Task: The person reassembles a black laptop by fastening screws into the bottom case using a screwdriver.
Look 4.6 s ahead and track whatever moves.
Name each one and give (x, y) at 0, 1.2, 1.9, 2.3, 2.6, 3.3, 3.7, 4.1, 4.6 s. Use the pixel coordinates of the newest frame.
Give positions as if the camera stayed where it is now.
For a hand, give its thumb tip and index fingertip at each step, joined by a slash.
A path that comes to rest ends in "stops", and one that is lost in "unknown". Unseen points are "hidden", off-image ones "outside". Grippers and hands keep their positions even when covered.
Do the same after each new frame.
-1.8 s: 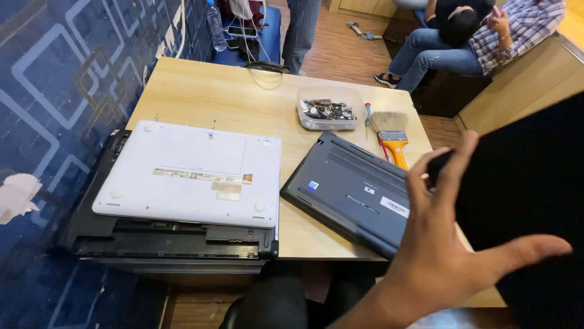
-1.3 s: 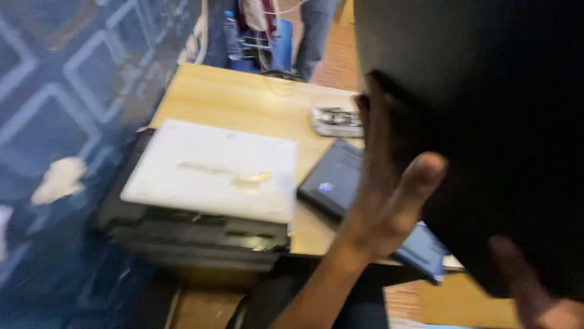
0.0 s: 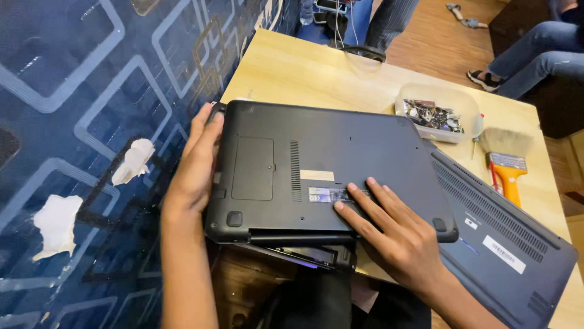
black laptop with beige sticker: (324, 169) (334, 174) (322, 166) (339, 165) (319, 154) (336, 51) (332, 61) (330, 54) (310, 69)
left hand: (218, 123)/(216, 108) (330, 256)/(341, 188) (282, 240)/(316, 179) (276, 169)/(242, 118) (246, 141)/(208, 135) (262, 38)/(256, 51) (262, 51)/(247, 51) (275, 80)/(258, 50) (300, 137)/(284, 117)
right hand: (371, 225)/(341, 209) (456, 258)/(468, 222) (430, 259)/(434, 236) (440, 234)/(442, 196) (404, 164)/(421, 151) (395, 46)/(406, 41) (385, 56)/(402, 52) (372, 51)/(392, 42) (358, 73)/(382, 68)

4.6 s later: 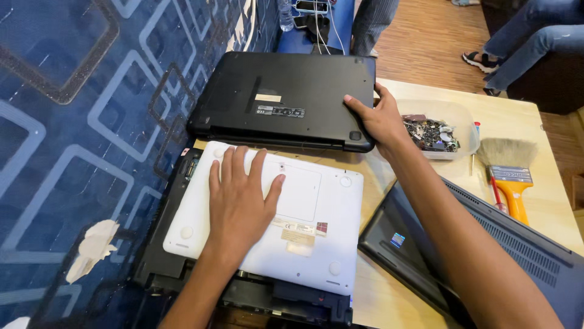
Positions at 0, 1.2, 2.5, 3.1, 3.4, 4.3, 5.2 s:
white laptop: (269, 217) (237, 243) (245, 211) stops
looped black cable: (347, 62) (347, 62) (348, 59) (339, 36) (351, 63) (356, 68) (356, 68)
left hand: (282, 183)/(264, 159) (247, 212)/(231, 182) (367, 177)/(382, 122) (375, 177)/(378, 122) (374, 174)/(381, 123) (432, 212)/(390, 192) unknown
right hand: (339, 100)/(366, 88) (346, 113)/(363, 111) (361, 70)/(354, 66) (352, 56)/(364, 58) (377, 80)/(376, 64) (546, 326)/(547, 310) outside/(574, 276)

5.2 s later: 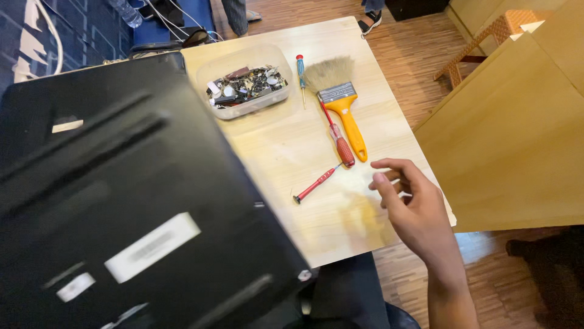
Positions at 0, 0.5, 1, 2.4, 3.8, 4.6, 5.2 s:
dark Dell Latitude laptop: hidden hidden (221, 238) hidden (303, 200) stops
small red precision screwdriver: (317, 184) (307, 202) (467, 195) (401, 136) (401, 118) (344, 101) (431, 76)
large red-handled screwdriver: (339, 142) (339, 142) (339, 142) (369, 134) (366, 117) (338, 108) (417, 109)
right hand: (382, 181)/(372, 172) (313, 208)/(309, 198) (480, 195)/(468, 197) (393, 144)/(384, 159) (388, 118)/(382, 120) (340, 114)/(342, 111) (407, 89)/(409, 90)

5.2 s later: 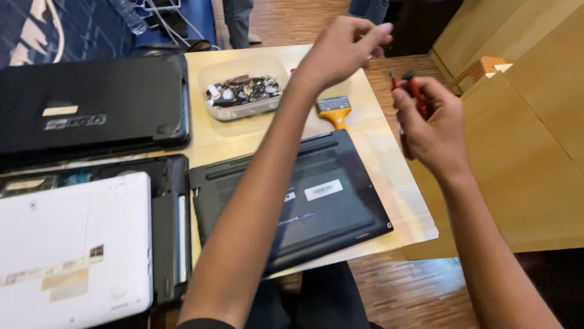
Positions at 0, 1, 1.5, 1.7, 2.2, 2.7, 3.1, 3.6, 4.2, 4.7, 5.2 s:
dark Dell Latitude laptop: (292, 201) (274, 216) (271, 194) (271, 194) (285, 207) (286, 212) (287, 210) (284, 212) (279, 201) stops
small red precision screwdriver: (416, 93) (288, 129) stops
large red-handled screwdriver: (403, 123) (202, 189) (310, 208) (323, 220) (469, 224) (405, 148) (347, 106) (358, 95) (451, 201) (440, 223) (466, 204)
paintbrush with yellow handle: (334, 107) (334, 107) (334, 107) (334, 107) (334, 107) (334, 107) (330, 108) (340, 93) stops
left hand: (389, 38)/(389, 56) (140, 179)/(159, 167) (240, 198)/(258, 189) (260, 199)/(280, 199) (341, 267)/(343, 215) (332, 274)/(345, 243) (328, 271)/(341, 242) (321, 275)/(337, 245) (317, 262)/(331, 230) (320, 261)/(331, 230) (442, 215)/(473, 186)
right hand: (396, 98)/(397, 101) (278, 160)/(268, 120) (338, 233)/(336, 208) (349, 247)/(348, 222) (501, 222)/(483, 227) (384, 152)/(393, 159) (327, 119)/(357, 118) (337, 111)/(360, 94) (459, 186)/(439, 197) (438, 212)/(426, 225) (432, 228)/(422, 209)

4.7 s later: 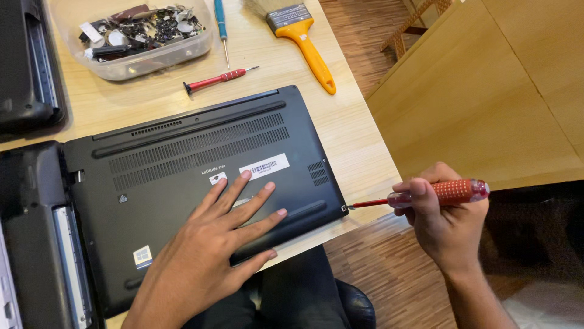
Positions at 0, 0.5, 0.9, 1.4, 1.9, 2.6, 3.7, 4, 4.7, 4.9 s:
large red-handled screwdriver: (420, 196) (456, 174) (449, 189) (424, 168) (429, 174) (427, 173) (448, 183) (430, 152) (441, 204) (422, 180)
left hand: (276, 258)/(286, 219) (430, 198)/(479, 160) (452, 211)/(490, 174) (459, 186)/(473, 163) (461, 208)/(477, 159) (468, 210)/(464, 157) (470, 171)/(465, 156) (419, 161)/(438, 140) (425, 225)/(436, 213) (423, 227)/(404, 198)
right hand: (419, 184)/(402, 197) (409, 199)/(396, 177) (411, 198)/(432, 169) (400, 200)/(422, 160) (398, 196)/(441, 163) (401, 196)/(461, 143) (416, 169)/(456, 133) (424, 179)/(443, 132) (431, 210)/(475, 143) (420, 199)/(453, 161)

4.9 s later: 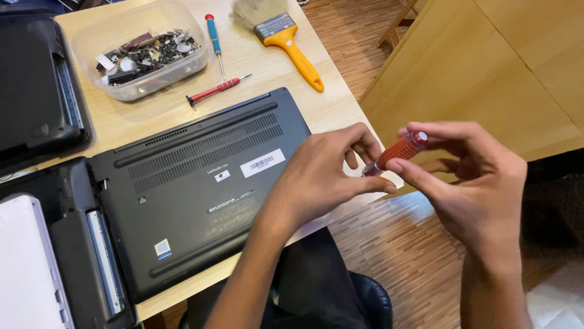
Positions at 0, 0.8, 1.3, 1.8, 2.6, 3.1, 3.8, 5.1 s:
large red-handled screwdriver: (392, 155) (399, 154) (404, 152) (399, 166) (390, 168) (394, 167) (414, 175) (407, 183)
left hand: (397, 196)/(380, 173) (398, 184)/(394, 156) (395, 185)/(394, 138) (321, 166)/(332, 155) (311, 170)/(322, 164) (313, 172)/(325, 168) (325, 187)/(340, 173) (334, 185)/(345, 177)
right hand: (392, 172)/(416, 135) (399, 163)/(437, 105) (414, 155)/(429, 125) (426, 159)/(432, 145) (416, 160)/(416, 150) (424, 160)/(427, 147) (447, 171)/(461, 157) (431, 195)/(449, 171)

